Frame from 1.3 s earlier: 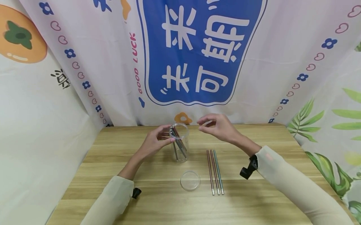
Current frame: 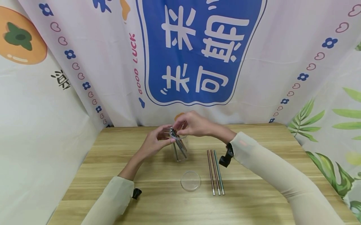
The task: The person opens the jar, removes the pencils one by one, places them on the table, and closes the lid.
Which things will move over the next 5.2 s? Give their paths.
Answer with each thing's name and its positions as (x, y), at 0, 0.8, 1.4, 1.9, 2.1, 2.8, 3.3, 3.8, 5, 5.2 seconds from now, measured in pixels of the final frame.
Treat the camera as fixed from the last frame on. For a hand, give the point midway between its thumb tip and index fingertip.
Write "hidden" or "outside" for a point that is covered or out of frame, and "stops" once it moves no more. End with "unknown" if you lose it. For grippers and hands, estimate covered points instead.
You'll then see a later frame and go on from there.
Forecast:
purple striped pencil: hidden hidden hidden hidden hidden (179, 141) (179, 140) (181, 135) (189, 116) (191, 112)
right hand: (171, 132) (169, 134) (169, 135) (168, 135) (168, 135) (170, 132) (172, 129) (176, 121) (192, 99) (196, 95)

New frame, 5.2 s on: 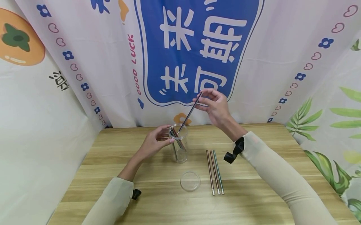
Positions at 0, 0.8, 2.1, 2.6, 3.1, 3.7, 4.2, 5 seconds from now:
purple striped pencil: (190, 112) (204, 105) (224, 137) (224, 148) (224, 158) (224, 165) (223, 169) (222, 171)
right hand: (194, 95) (212, 86) (219, 115) (217, 127) (216, 137) (215, 144) (215, 148) (213, 151)

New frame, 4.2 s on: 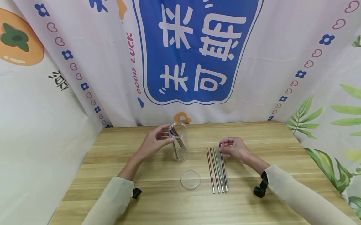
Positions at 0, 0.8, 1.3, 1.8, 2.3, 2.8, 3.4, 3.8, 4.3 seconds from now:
right hand: (215, 147) (213, 150) (212, 151) (212, 151) (212, 150) (212, 142) (197, 131) (189, 125) (178, 122)

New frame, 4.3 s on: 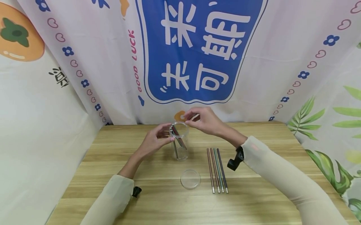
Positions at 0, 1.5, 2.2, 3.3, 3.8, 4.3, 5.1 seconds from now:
dark blue striped pencil: (174, 144) (174, 144) (173, 142) (176, 136) (177, 129) (181, 122) (187, 114)
right hand: (180, 121) (168, 133) (168, 132) (170, 121) (175, 115) (179, 108) (188, 95)

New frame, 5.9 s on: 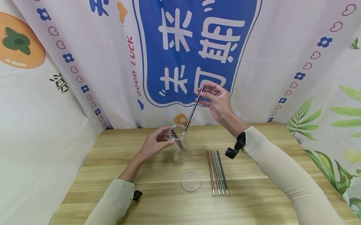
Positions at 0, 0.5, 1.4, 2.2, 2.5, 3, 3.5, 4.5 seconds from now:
dark blue striped pencil: (193, 110) (203, 118) (218, 137) (226, 157) (226, 163) (227, 169) stops
right hand: (196, 88) (201, 94) (210, 114) (216, 136) (216, 142) (217, 148) (217, 150) (215, 152)

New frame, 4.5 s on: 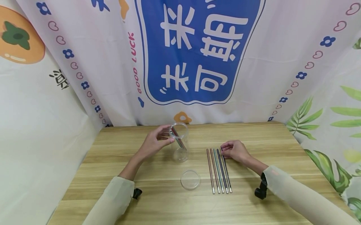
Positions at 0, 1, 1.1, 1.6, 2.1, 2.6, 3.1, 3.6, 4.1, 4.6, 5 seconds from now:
right hand: (216, 150) (215, 151) (215, 152) (216, 147) (210, 141) (202, 135) (192, 129) (180, 125) (173, 129) (171, 133) (171, 135)

